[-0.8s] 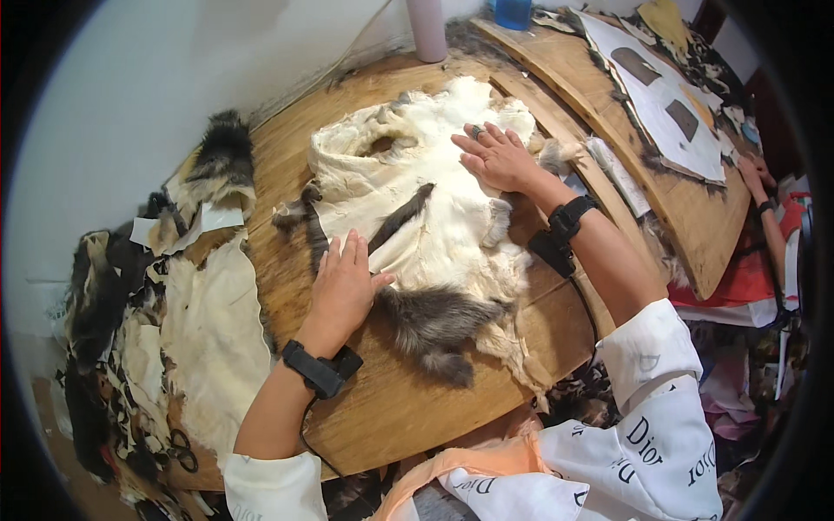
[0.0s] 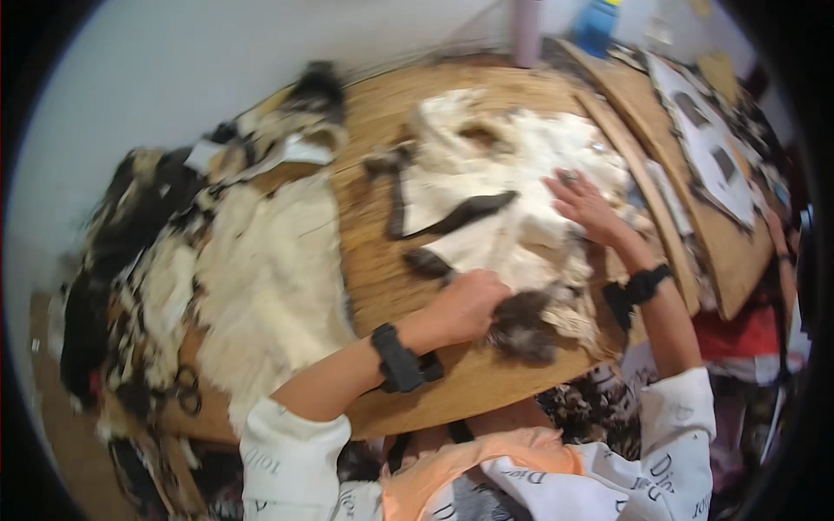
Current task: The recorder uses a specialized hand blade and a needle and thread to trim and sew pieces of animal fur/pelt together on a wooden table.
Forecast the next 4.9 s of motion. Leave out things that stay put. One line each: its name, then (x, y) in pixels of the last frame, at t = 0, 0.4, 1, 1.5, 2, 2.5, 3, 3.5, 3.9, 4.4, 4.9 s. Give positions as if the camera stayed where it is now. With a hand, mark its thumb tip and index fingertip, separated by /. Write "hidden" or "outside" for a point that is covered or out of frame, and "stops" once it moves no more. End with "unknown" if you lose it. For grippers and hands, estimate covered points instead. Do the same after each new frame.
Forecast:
left hand: (491, 320)/(502, 300) (412, 368)/(416, 371) (472, 228)/(479, 205) (435, 136)/(426, 138) (430, 131)/(418, 131) (493, 259)/(476, 211) (474, 254)/(461, 205) (447, 252)/(440, 233) (456, 255)/(445, 243) (486, 208)/(483, 197) (514, 226)/(507, 225)
right hand: (561, 209)/(550, 185) (564, 207)/(553, 181) (525, 226)/(517, 184) (517, 226)/(506, 193) (475, 234)/(458, 199) (538, 195)/(519, 176) (538, 206)/(526, 178) (527, 194)/(497, 171) (513, 206)/(474, 190) (537, 188)/(515, 172) (515, 200)/(508, 192)

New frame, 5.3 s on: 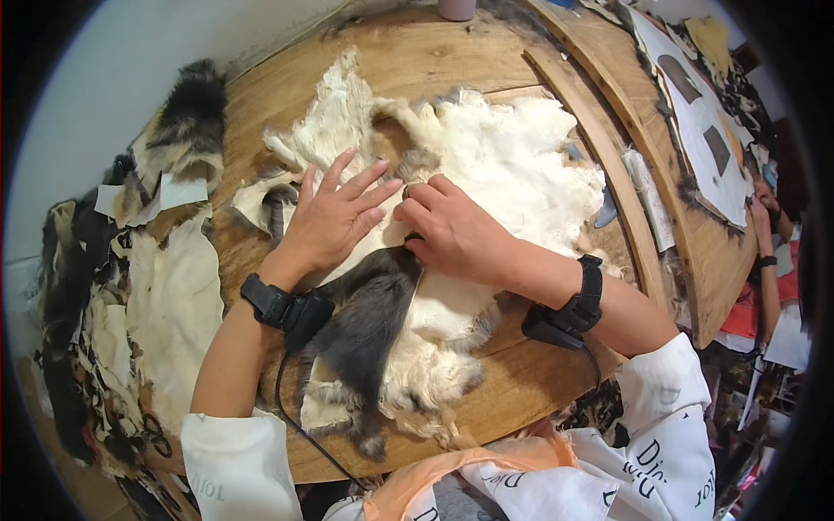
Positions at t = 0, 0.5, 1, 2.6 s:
left hand: (378, 213)/(391, 186) (383, 215)/(399, 193) (387, 213)/(404, 191) (379, 343)/(371, 324)
right hand: (417, 242)/(410, 226) (419, 242)/(410, 233) (422, 244)/(416, 236) (566, 151)/(566, 144)

